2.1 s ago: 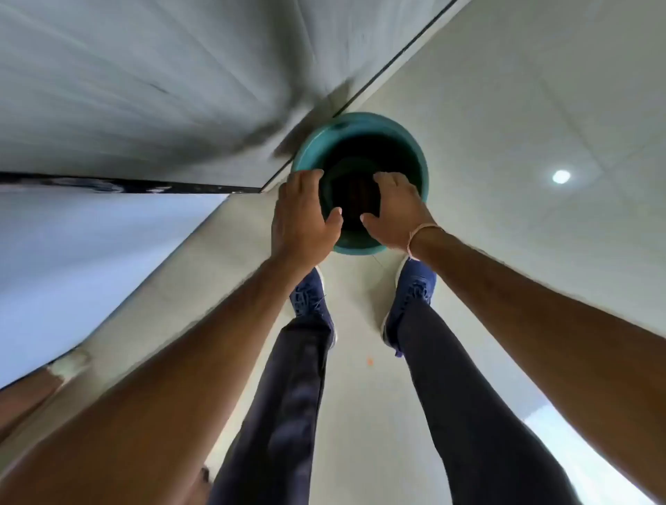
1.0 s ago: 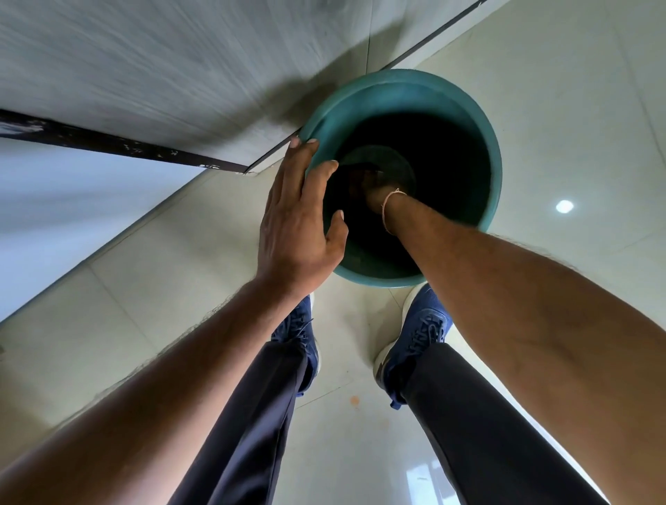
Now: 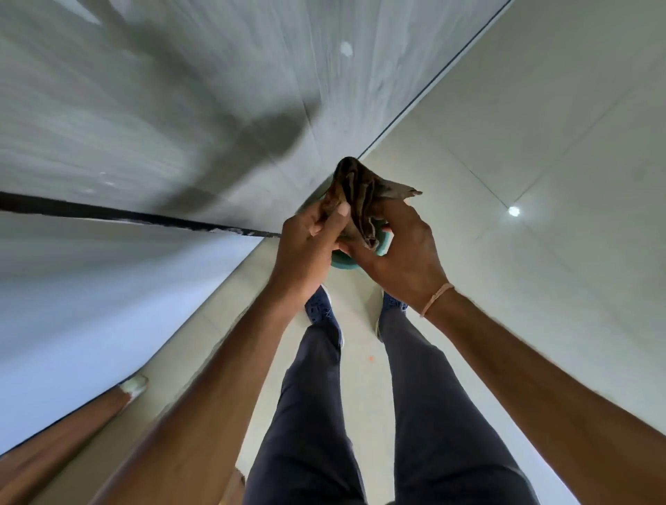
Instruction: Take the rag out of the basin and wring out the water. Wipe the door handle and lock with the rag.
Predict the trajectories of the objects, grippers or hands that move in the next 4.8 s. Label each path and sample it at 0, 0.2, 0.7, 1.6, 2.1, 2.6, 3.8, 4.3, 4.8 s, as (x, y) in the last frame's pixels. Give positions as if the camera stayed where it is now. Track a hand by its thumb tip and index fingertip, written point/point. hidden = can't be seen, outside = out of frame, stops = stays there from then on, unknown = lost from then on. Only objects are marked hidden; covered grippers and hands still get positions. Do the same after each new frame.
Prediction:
brown rag: (361, 198) (345, 208) (345, 245) (341, 256) (331, 274) (331, 282) outside outside outside
left hand: (345, 207)/(356, 213) (316, 214)/(333, 231) (310, 210)/(289, 247) (320, 168)/(317, 153) (292, 158)/(375, 226) (262, 213)/(291, 228) outside outside outside
right hand: (344, 238)/(365, 217) (340, 238)/(355, 223) (366, 233)/(423, 195) (372, 287)/(349, 229) (331, 232)/(335, 226) (342, 260)/(341, 236) outside outside outside

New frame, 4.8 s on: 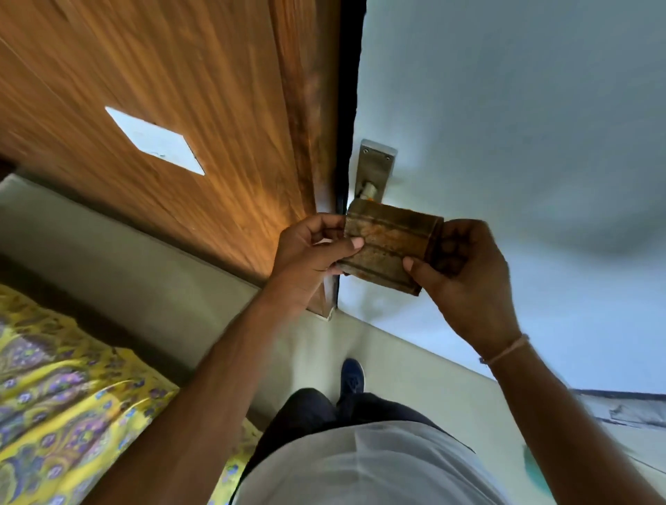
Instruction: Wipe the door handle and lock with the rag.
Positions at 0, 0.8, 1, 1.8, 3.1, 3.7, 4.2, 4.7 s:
brown rag: (389, 246) (379, 226) (419, 219) (394, 193) (406, 228) (404, 229) (381, 216) (380, 222)
left hand: (357, 245)/(352, 226) (357, 205)/(366, 195) (329, 180)/(339, 172) (332, 146)/(287, 65) (329, 190)/(295, 127) (327, 190)/(296, 129) stops
right hand: (406, 263)/(440, 241) (370, 248)/(390, 231) (409, 229)/(413, 239) (394, 220)/(408, 183) (390, 245)/(400, 208) (402, 255)/(409, 215) (378, 236)/(380, 198) (343, 239)/(374, 206)

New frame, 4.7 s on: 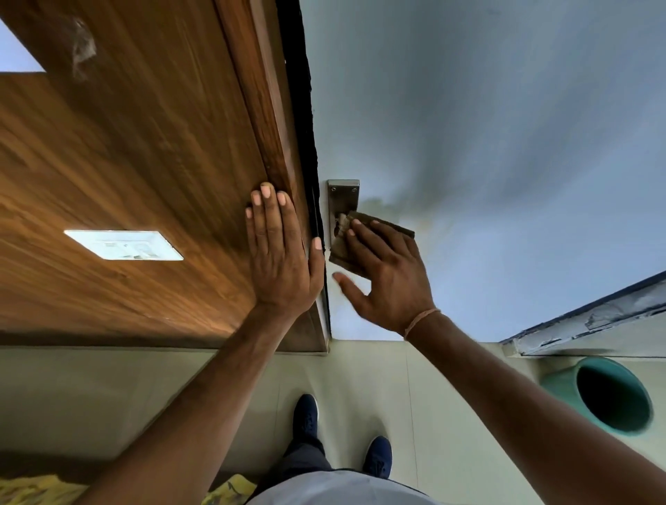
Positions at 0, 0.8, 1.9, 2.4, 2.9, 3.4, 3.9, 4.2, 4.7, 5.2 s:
brown rag: (366, 242) (369, 236) (352, 231) (370, 220) (393, 236) (386, 237) (393, 241) (383, 265) (374, 258) (346, 256)
right hand: (342, 267)/(355, 231) (371, 239)/(372, 224) (350, 235)/(342, 226) (343, 237)/(332, 234) (358, 237)/(360, 221) (377, 242)/(382, 226) (391, 245)/(391, 232) (406, 245)/(404, 239) (385, 243)/(381, 233) (360, 251)/(355, 234)

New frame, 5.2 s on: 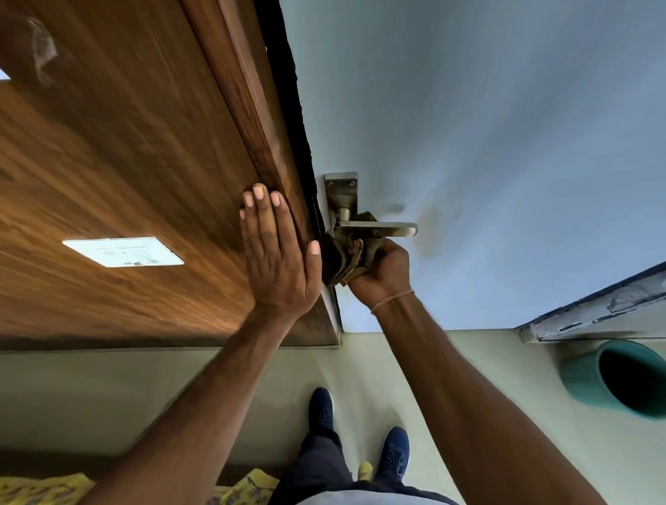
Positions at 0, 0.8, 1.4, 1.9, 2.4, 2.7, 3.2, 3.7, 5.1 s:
brown rag: (349, 252) (365, 250) (404, 252) (380, 232) (382, 222) (376, 219) (356, 221) (399, 244) (401, 250)
right hand: (362, 247)/(357, 229) (381, 237)/(370, 220) (421, 250)/(412, 220) (390, 235)/(373, 220) (373, 232)/(353, 211) (355, 229)/(339, 210) (357, 230)/(337, 220) (409, 242)/(414, 216) (411, 244)/(416, 225)

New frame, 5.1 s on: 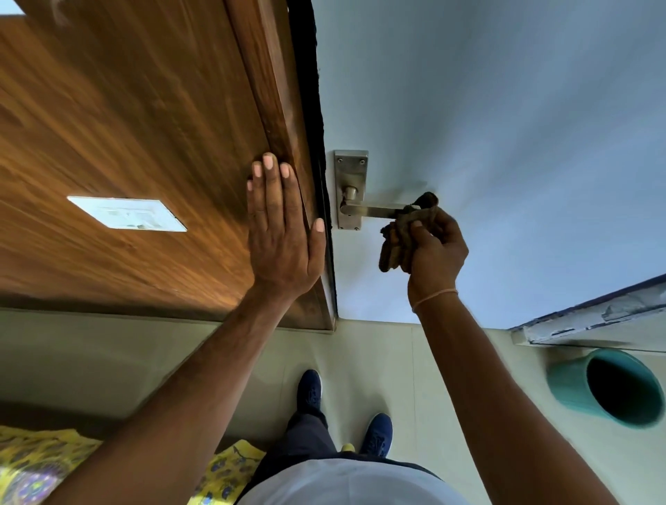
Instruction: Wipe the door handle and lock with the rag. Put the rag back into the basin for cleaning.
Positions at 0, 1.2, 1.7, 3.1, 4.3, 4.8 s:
brown rag: (405, 235) (399, 205) (423, 241) outside outside outside
left hand: (312, 212)/(277, 168) (311, 213)/(278, 167) (328, 217)/(285, 175) outside outside outside
right hand: (415, 231)/(422, 211) (380, 221)/(372, 222) (425, 257)/(423, 244) outside outside outside

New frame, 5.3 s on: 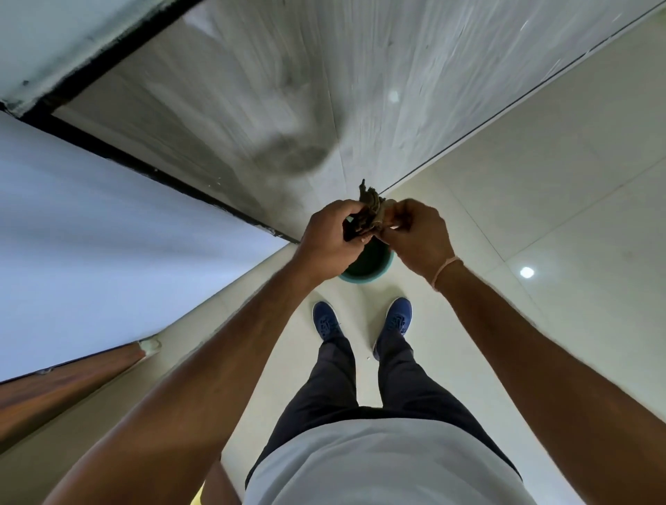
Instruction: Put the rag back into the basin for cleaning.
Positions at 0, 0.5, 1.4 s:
brown rag: (366, 213) (363, 256) hidden
left hand: (371, 239)/(367, 212) (356, 265)/(351, 253) (346, 232)/(346, 236)
right hand: (380, 234)/(384, 220) (368, 251)/(375, 247) (362, 246)/(365, 241)

